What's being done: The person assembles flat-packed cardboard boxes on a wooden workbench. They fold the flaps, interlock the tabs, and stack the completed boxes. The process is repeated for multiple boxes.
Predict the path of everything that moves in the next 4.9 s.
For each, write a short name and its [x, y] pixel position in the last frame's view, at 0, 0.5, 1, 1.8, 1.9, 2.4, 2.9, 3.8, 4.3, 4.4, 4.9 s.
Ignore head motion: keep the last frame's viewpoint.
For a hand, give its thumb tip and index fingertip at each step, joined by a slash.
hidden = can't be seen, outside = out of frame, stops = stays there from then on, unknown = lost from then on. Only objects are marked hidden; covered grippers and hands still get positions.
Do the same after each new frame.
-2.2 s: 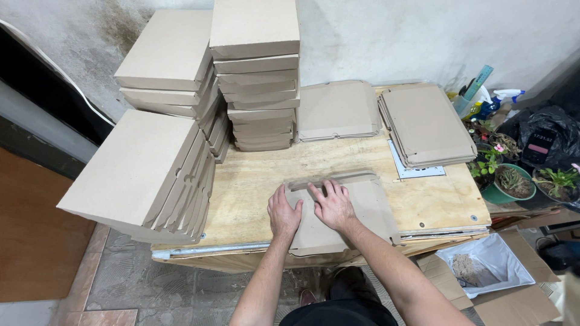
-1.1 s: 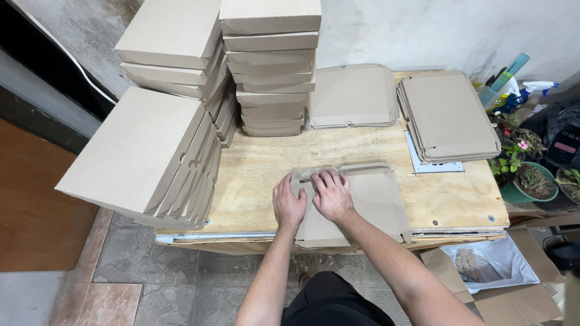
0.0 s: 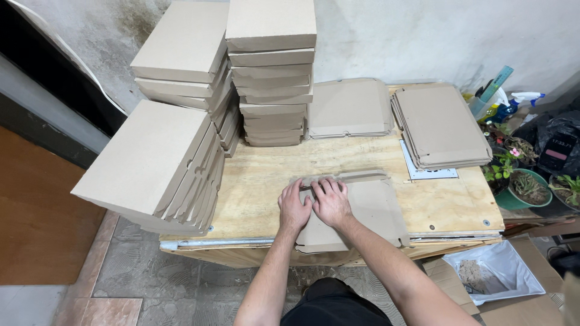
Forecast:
brown cardboard box blank: [349, 214] [349, 215] [349, 214] [349, 217] [350, 217] [355, 223] [349, 234] [340, 234] stops
left hand: [309, 198]/[302, 179] [297, 189]/[299, 180] [298, 191]/[304, 181] [302, 194]/[306, 183] [302, 194]/[308, 186] [301, 197]/[311, 190] [302, 191]/[305, 189] [299, 192]/[302, 188] [300, 193]/[303, 191] [301, 192]/[305, 191] [307, 196]/[312, 189]
right hand: [317, 199]/[311, 183] [317, 200]/[312, 182] [317, 200]/[313, 180] [318, 199]/[321, 186] [317, 198]/[320, 184] [358, 192]/[363, 186] [328, 200]/[329, 193] [312, 212]/[315, 187] stops

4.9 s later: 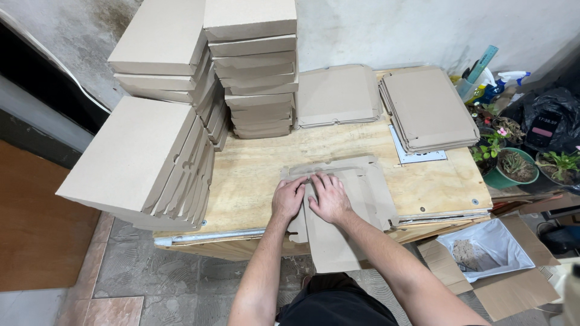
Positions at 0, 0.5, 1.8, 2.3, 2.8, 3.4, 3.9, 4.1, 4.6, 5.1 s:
brown cardboard box blank: [337, 222] [336, 220] [355, 210] stops
right hand: [309, 199]/[312, 176] [326, 189]/[331, 171] [314, 186]/[311, 188] [314, 182]/[310, 182] [315, 181]/[313, 183] [313, 183]/[313, 183] [314, 185]/[313, 180] [316, 186]/[312, 180] [310, 184]/[312, 182] [311, 184]/[315, 187]

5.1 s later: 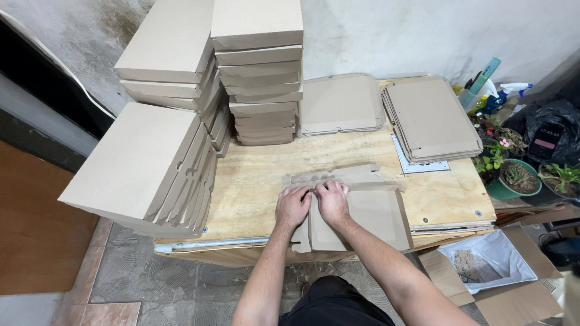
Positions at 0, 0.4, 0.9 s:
right hand: [315, 191]/[319, 194] [315, 193]/[318, 193] [355, 193]/[357, 189]

